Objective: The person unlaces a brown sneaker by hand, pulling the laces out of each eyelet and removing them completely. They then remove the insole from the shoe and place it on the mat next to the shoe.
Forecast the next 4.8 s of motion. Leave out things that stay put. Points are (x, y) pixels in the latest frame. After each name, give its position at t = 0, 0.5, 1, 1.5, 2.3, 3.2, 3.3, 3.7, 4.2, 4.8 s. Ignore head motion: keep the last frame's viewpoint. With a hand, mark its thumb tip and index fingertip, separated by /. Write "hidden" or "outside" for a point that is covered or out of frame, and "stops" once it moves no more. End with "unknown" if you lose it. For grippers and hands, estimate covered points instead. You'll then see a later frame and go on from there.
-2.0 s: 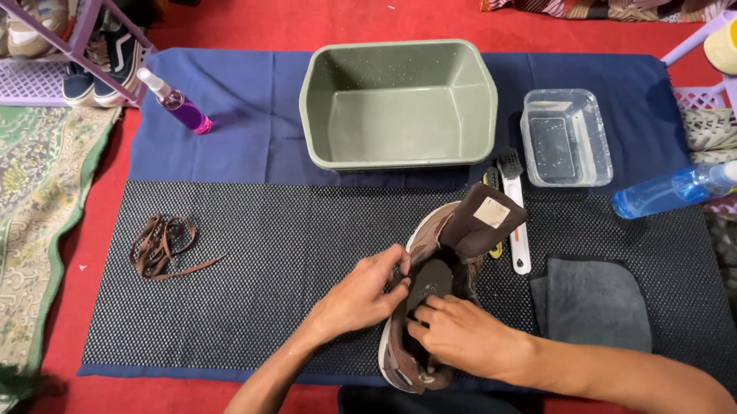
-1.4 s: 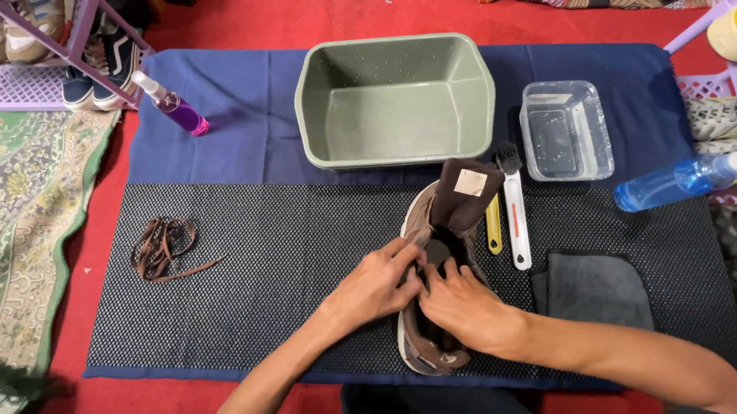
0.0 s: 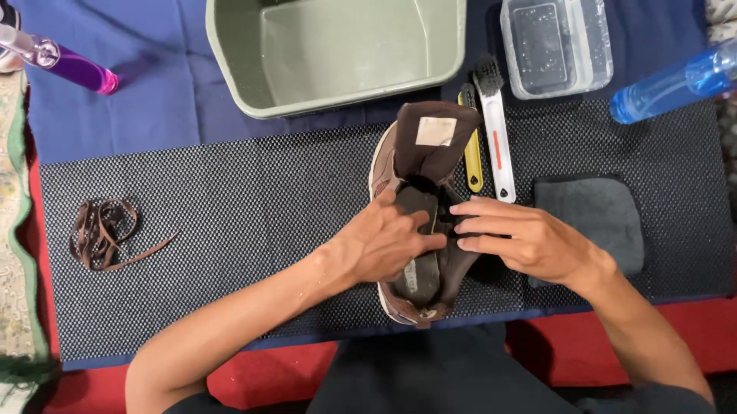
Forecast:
brown sneaker: (419, 219) (415, 218) (414, 220) (411, 221) (414, 208) (400, 170) (400, 169) (401, 168) (392, 172) (424, 209)
brown insole with yellow underside: (419, 241) (425, 255) (419, 257) (406, 271) (424, 217) (413, 308) (410, 307) (414, 303) (416, 305) (369, 276)
left hand: (403, 253)/(438, 245) (420, 249)/(438, 239) (415, 232)/(429, 236) (416, 230)/(425, 232) (433, 315)/(400, 309) (412, 310)/(392, 270) (345, 314)/(384, 271) (397, 284)/(395, 289) (399, 296)/(380, 280) (341, 284)/(348, 257)
right hand: (483, 236)/(464, 243) (483, 248)/(463, 251) (470, 293)/(441, 286) (426, 260)/(425, 269) (453, 220)/(447, 230) (458, 392)/(432, 367) (447, 386)/(425, 357) (472, 290)/(452, 288) (413, 177)/(407, 175) (377, 139)/(366, 134)

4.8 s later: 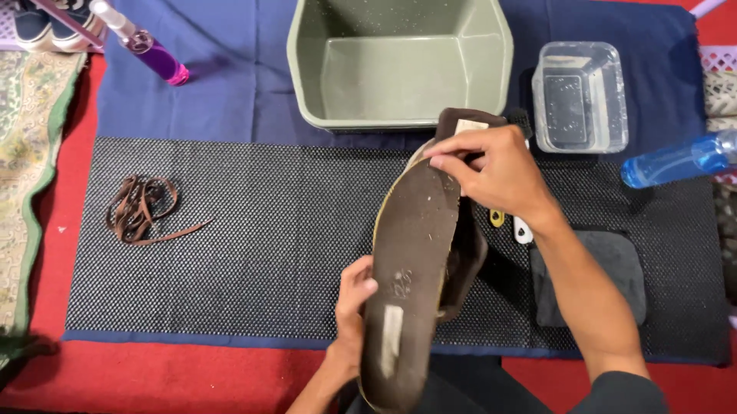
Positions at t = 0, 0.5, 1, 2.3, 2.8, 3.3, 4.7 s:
brown sneaker: (464, 241) (464, 241) (464, 241) (437, 229) (437, 230) (434, 229) (401, 255)
brown insole with yellow underside: (409, 276) (314, 231) (185, 225) stops
left hand: (372, 285)/(378, 263) (280, 276)/(280, 252) (158, 267)/(152, 249) (405, 224)/(410, 199) (417, 235)/(432, 219) (481, 302)/(445, 261) (309, 269)/(295, 261)
right hand: (432, 158)/(423, 152) (322, 137)/(319, 124) (415, 168)/(415, 156) (479, 204)/(460, 204) (477, 227)/(439, 233) (483, 252)/(464, 229) (415, 155)/(416, 114)

